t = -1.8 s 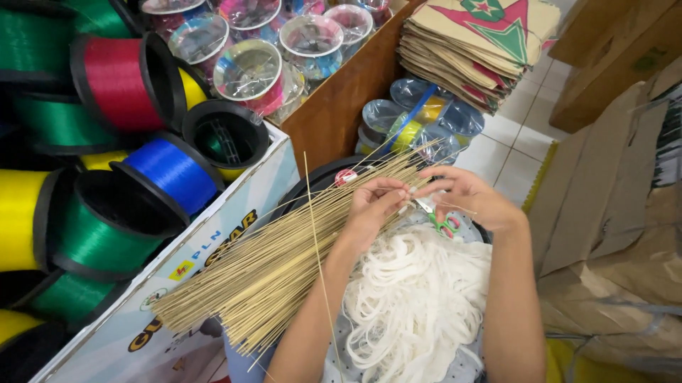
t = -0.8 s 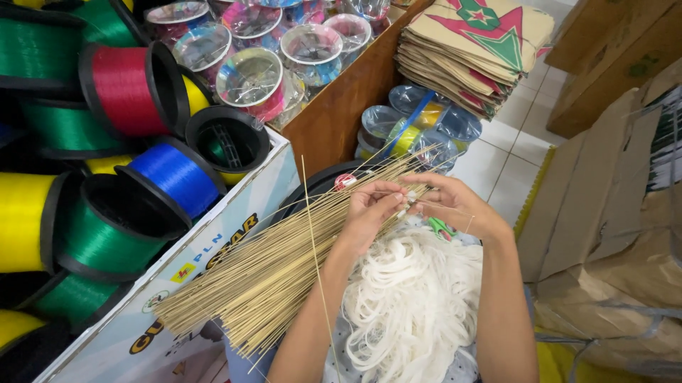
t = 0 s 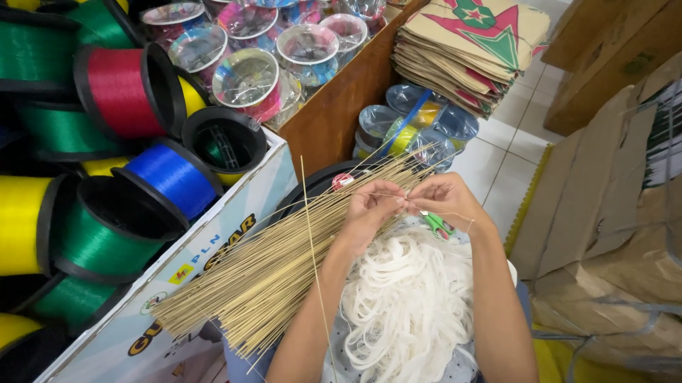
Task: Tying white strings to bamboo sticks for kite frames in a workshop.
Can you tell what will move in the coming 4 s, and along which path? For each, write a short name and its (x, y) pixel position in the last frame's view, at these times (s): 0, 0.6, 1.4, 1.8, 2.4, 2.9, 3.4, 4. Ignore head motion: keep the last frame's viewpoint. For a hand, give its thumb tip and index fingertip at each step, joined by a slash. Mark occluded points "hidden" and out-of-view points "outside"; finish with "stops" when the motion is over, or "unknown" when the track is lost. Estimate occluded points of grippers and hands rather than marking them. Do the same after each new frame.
bamboo kite frame with white string: (314, 257) (314, 259) (318, 257) (319, 257) (320, 258) (328, 260) stops
left hand: (405, 201)/(402, 187) (380, 184)/(396, 185) (393, 196)/(404, 189) (394, 199)/(407, 193) (397, 201)/(410, 197) (403, 206)/(423, 202) (396, 200)/(411, 190) (410, 208)/(405, 185)
right hand: (409, 208)/(406, 196) (425, 191)/(425, 179) (422, 178)/(425, 169) (426, 178)/(424, 168) (430, 178)/(424, 172) (413, 177)/(409, 172) (414, 221)/(418, 194) (427, 217)/(423, 201)

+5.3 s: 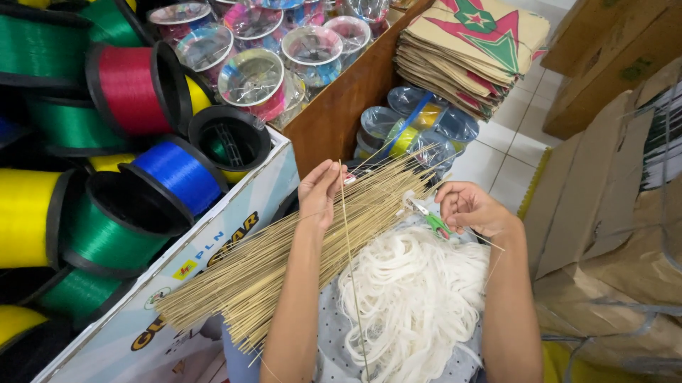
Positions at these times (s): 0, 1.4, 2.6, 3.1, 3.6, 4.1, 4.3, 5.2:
bamboo kite frame with white string: (351, 259) (367, 252) (355, 245) (340, 243) (361, 247) (364, 246) (364, 246) (370, 248)
left hand: (336, 167)/(331, 160) (362, 160)/(354, 154) (372, 155)/(364, 152) (362, 155)/(358, 151) (362, 151)/(357, 147) (357, 154)/(351, 149) (358, 158)/(352, 152) (369, 168)/(355, 156)
right hand: (445, 223)/(436, 201) (360, 185)/(355, 183) (358, 183)/(354, 181) (343, 182)/(341, 179) (355, 193)/(352, 190) (360, 194)/(351, 181) (361, 194)/(352, 181) (367, 181)/(365, 176)

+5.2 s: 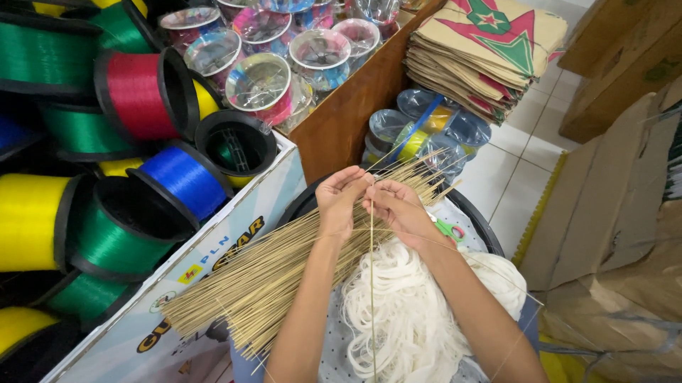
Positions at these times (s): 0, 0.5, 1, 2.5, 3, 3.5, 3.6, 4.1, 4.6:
bamboo kite frame with white string: (372, 262) (384, 261) (384, 262) (390, 269) (395, 266) (398, 268) (397, 270) (395, 270) (401, 268)
left hand: (373, 180)/(358, 168) (370, 177)/(356, 164) (364, 173)/(352, 163) (367, 184)/(360, 169) (364, 189)/(356, 174) (361, 182)/(352, 169) (359, 179)/(349, 167) (364, 182)/(353, 169) (371, 190)/(364, 175)
right hand: (370, 194)/(369, 189) (374, 189)/(372, 180) (374, 191)/(371, 179) (363, 205)/(356, 195) (377, 196)/(370, 186) (369, 204)/(362, 195) (366, 207)/(359, 197) (364, 209)/(357, 200) (374, 203)/(366, 193)

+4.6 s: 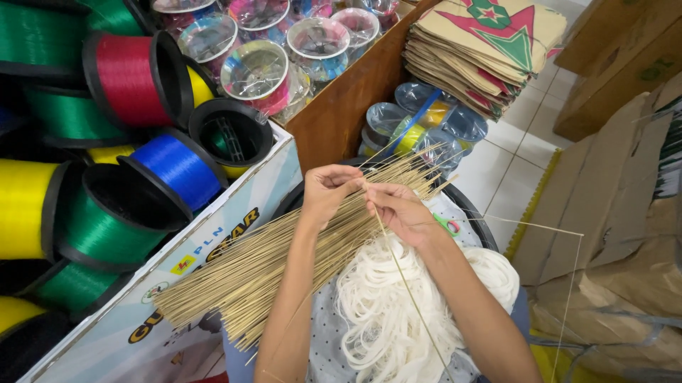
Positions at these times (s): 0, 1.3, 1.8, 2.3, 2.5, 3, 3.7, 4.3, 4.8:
left hand: (368, 183)/(361, 167) (369, 181)/(362, 167) (366, 180)/(358, 167) (368, 180)/(361, 166) (370, 182)/(362, 168) (368, 180)/(362, 167) (366, 193)/(364, 189) (343, 170)/(344, 167) (360, 183)/(364, 186)
right hand: (371, 195)/(363, 186) (376, 189)/(370, 181) (366, 200)/(359, 193) (370, 195)/(363, 187) (377, 189)/(370, 181) (376, 188)/(370, 178) (381, 187)/(375, 176) (376, 191)/(370, 181) (383, 188)/(378, 178)

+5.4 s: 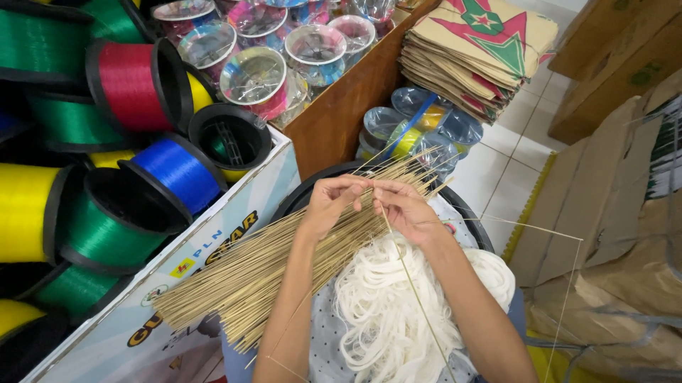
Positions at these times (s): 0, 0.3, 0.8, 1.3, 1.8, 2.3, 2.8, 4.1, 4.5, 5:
left hand: (362, 187)/(367, 182) (364, 182)/(366, 174) (365, 187)/(357, 172) (363, 195)/(361, 183) (357, 185)/(361, 177) (357, 198)/(364, 200) (365, 189)/(372, 183) (362, 196)/(357, 185) (358, 201)/(357, 191) (342, 185)/(352, 176)
right hand: (375, 194)/(369, 183) (373, 195)/(367, 185) (372, 196)/(365, 187) (368, 201)/(362, 192) (380, 194)/(373, 184) (382, 192)/(376, 182) (373, 196)/(366, 186) (367, 203)/(361, 193) (365, 207)/(359, 199) (371, 201)/(365, 193)

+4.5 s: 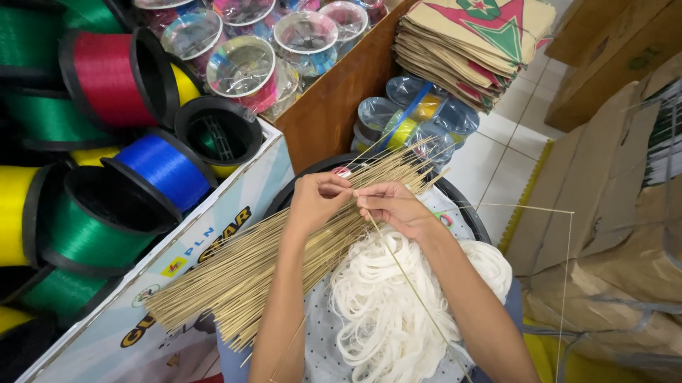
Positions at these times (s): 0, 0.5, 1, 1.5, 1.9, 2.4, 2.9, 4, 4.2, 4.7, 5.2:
left hand: (353, 196)/(352, 186) (336, 180)/(345, 170) (349, 200)/(357, 202) (359, 186)/(359, 180) (363, 181)/(364, 176) (358, 186)/(351, 170) (354, 183)/(360, 175) (356, 190)/(341, 183) (352, 188)/(345, 177) (353, 184)/(358, 174) (362, 201)/(365, 193)
right hand: (360, 202)/(354, 194) (366, 195)/(360, 187) (372, 191)/(365, 181) (368, 196)/(362, 187) (367, 196)/(360, 188) (367, 196)/(360, 187) (368, 195)/(362, 187) (366, 197)/(360, 188) (366, 196)/(360, 187) (369, 193)/(363, 184) (372, 192)/(365, 183)

